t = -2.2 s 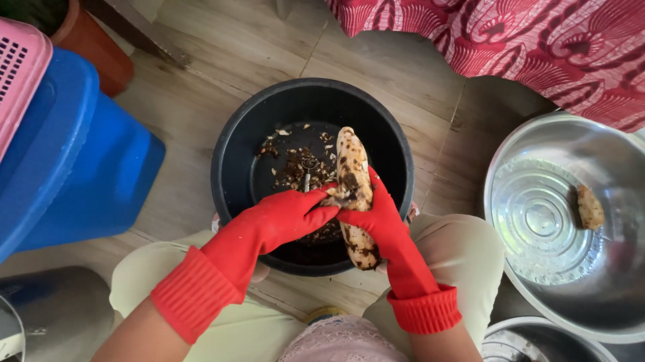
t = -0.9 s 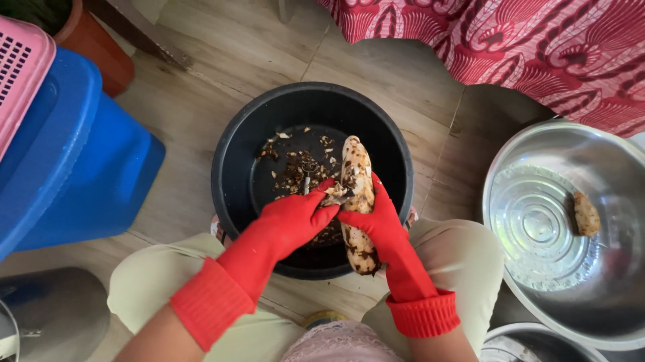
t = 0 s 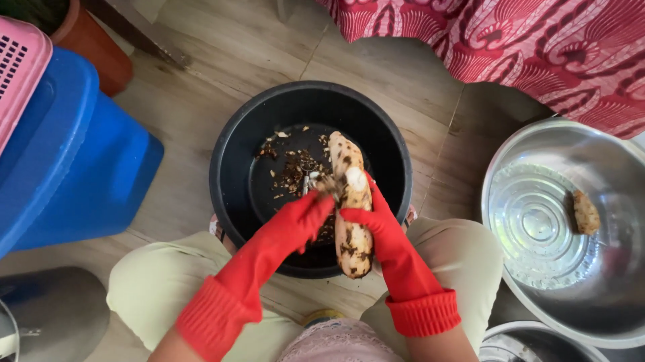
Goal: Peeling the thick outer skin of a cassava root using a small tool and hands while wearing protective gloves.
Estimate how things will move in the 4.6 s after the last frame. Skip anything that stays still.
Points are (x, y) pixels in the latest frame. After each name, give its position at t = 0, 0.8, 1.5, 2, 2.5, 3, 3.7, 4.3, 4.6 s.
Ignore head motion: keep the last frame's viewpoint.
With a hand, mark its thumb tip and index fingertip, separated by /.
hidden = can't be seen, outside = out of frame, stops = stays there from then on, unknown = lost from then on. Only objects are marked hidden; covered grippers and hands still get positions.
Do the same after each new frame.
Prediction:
long curved cassava root: (354, 203) (351, 207) (351, 207) (358, 197) (370, 195) (369, 201) (368, 200) (389, 165) (404, 144)
yellow-handled peeler: (322, 189) (328, 193) (330, 180) (337, 219) (358, 195) (352, 214) (350, 211) (358, 218) (375, 201)
left hand: (322, 205)/(326, 191) (332, 205)/(323, 181) (338, 184)/(324, 175) (343, 233)/(337, 200) (371, 203)/(349, 183) (356, 229)/(348, 200) (353, 225)/(343, 191) (359, 242)/(359, 196) (385, 220)/(372, 170)
right hand: (335, 215)/(357, 170) (332, 228)/(353, 172) (328, 228)/(352, 172) (372, 199)/(351, 179) (392, 172)/(373, 183) (386, 182)/(350, 182) (403, 181)/(353, 182) (415, 130)/(374, 131) (438, 105)/(383, 121)

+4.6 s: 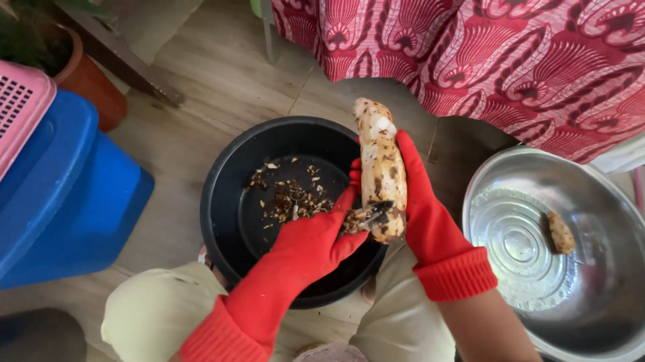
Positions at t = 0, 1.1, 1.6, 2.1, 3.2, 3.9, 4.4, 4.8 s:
long curved cassava root: (382, 170) (370, 178) (363, 180) (361, 176) (354, 186) (343, 186) (341, 190) (339, 189)
yellow-handled peeler: (356, 220) (348, 212) (341, 212) (348, 191) (338, 180) (325, 176) (326, 169) (320, 207)
left hand: (364, 237)/(353, 192) (359, 224)/(351, 210) (352, 222)/(341, 202) (361, 202)/(342, 194) (349, 189)/(334, 178) (333, 182)/(320, 176) (334, 175)/(319, 160) (322, 217)/(311, 196)
right hand: (410, 136)/(363, 150) (394, 141)/(354, 166) (386, 147)/(350, 169) (370, 136)/(359, 156) (374, 156)/(340, 165) (326, 184)/(345, 157) (314, 201)/(341, 162) (311, 209)/(337, 162)

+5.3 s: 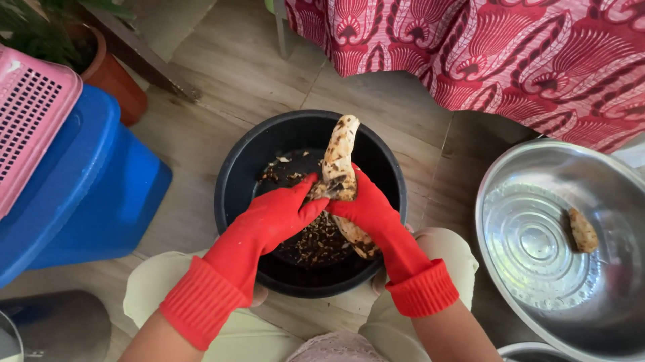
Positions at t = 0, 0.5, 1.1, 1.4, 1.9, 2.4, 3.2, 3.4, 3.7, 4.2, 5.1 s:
long curved cassava root: (341, 186) (338, 187) (333, 196) (357, 175) (378, 145) (378, 149) (385, 149) (382, 150) (398, 144) (400, 143) (390, 128)
yellow-handled peeler: (319, 191) (315, 190) (304, 166) (301, 216) (335, 175) (329, 208) (331, 209) (335, 199) (355, 199) (360, 180) (333, 196)
left hand: (321, 199)/(310, 177) (318, 195)/(305, 172) (309, 177)/(298, 166) (316, 180)/(317, 197) (337, 183)/(338, 165) (348, 202)/(340, 193) (345, 205)/(351, 188) (352, 195)/(350, 182) (351, 207)/(360, 167) (363, 195)/(364, 165) (336, 204)/(342, 168)
right hand: (313, 205)/(337, 162) (309, 210)/(335, 165) (310, 216)/(327, 180) (367, 151)/(356, 150) (408, 117)/(364, 132) (401, 118)/(363, 133) (412, 120)/(367, 118) (411, 119)/(360, 126) (433, 124)/(383, 111) (435, 130)/(386, 110) (423, 112)/(386, 107)

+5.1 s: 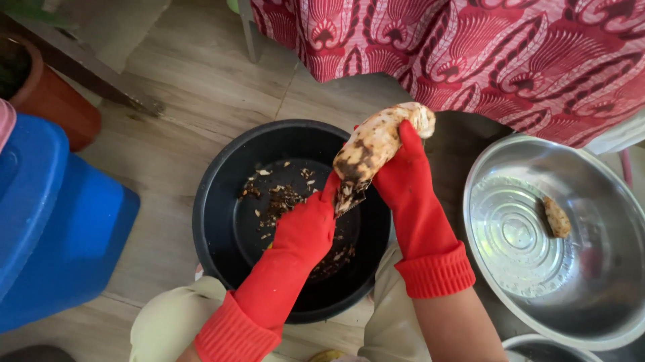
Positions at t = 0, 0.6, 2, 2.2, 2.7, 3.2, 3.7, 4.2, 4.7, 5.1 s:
long curved cassava root: (379, 139) (379, 145) (367, 159) (369, 160) (364, 159) (358, 150) (371, 150) (371, 151) (368, 148) (364, 144)
yellow-handled peeler: (324, 211) (312, 214) (337, 201) (330, 221) (335, 195) (318, 210) (313, 228) (319, 227) (337, 218) (312, 224)
left hand: (329, 220)/(332, 181) (322, 216)/(345, 180) (339, 210)/(341, 197) (337, 222)/(341, 198) (342, 202)/(340, 179) (329, 210)/(328, 179) (329, 227)/(341, 200) (337, 228)/(341, 205) (339, 224)/(344, 205) (329, 225)/(340, 201)
right hand: (412, 122)/(373, 117) (394, 130)/(358, 138) (382, 136)/(348, 154) (386, 136)/(353, 152) (390, 130)/(344, 151) (384, 132)/(347, 150) (392, 131)/(355, 149) (386, 136)/(354, 148) (383, 138)/(350, 153) (364, 149)/(358, 147)

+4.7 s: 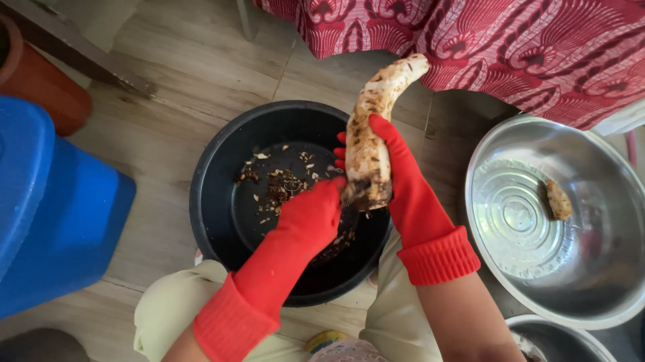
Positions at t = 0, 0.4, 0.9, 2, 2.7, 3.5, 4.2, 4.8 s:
long curved cassava root: (367, 126) (363, 121) (361, 116) (390, 100) (344, 171) (344, 204) (338, 190) (344, 190)
yellow-handled peeler: (335, 200) (309, 206) (311, 203) (319, 184) (263, 163) (309, 167) (305, 156) (309, 167)
left hand: (337, 207)/(343, 186) (327, 208)/(338, 182) (321, 197)/(331, 169) (338, 185)/(337, 175) (274, 125)/(273, 121) (326, 181)/(304, 123) (325, 168)/(305, 137) (328, 179)/(306, 140)
right hand: (383, 114)/(348, 131) (363, 126)/(356, 125) (376, 116)/(352, 138) (389, 100)/(369, 107) (351, 144)/(301, 135) (326, 194)/(334, 150) (310, 214)/(329, 154) (314, 209)/(334, 159)

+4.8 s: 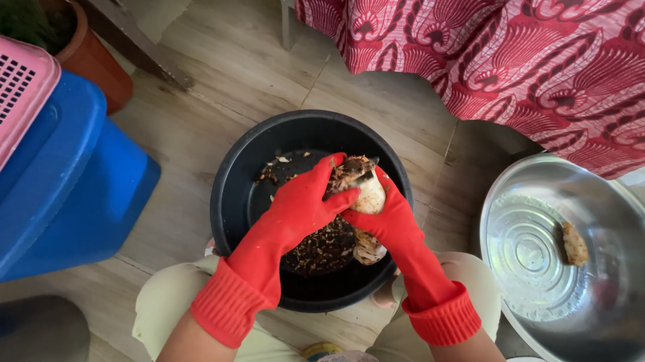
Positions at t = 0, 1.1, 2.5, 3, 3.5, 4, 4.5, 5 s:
long curved cassava root: (368, 205) (359, 191) (367, 207) (368, 201) (368, 222) (366, 233) (364, 241) (370, 254)
yellow-handled peeler: (341, 179) (335, 182) (342, 182) (337, 180) (348, 187) (350, 186) (341, 163) (342, 165)
left hand: (358, 193)/(340, 153) (351, 190)/(335, 157) (362, 197)/(351, 152) (356, 191)/(348, 161) (370, 203)/(358, 139) (371, 203)/(357, 143) (365, 173)/(350, 150) (364, 175)/(354, 150)
right hand: (337, 220)/(362, 175) (336, 217)/(363, 162) (338, 224)/(355, 174) (345, 226)/(363, 170) (359, 208)/(362, 164) (379, 195)/(359, 192) (374, 201)/(349, 203) (394, 194)/(351, 208)

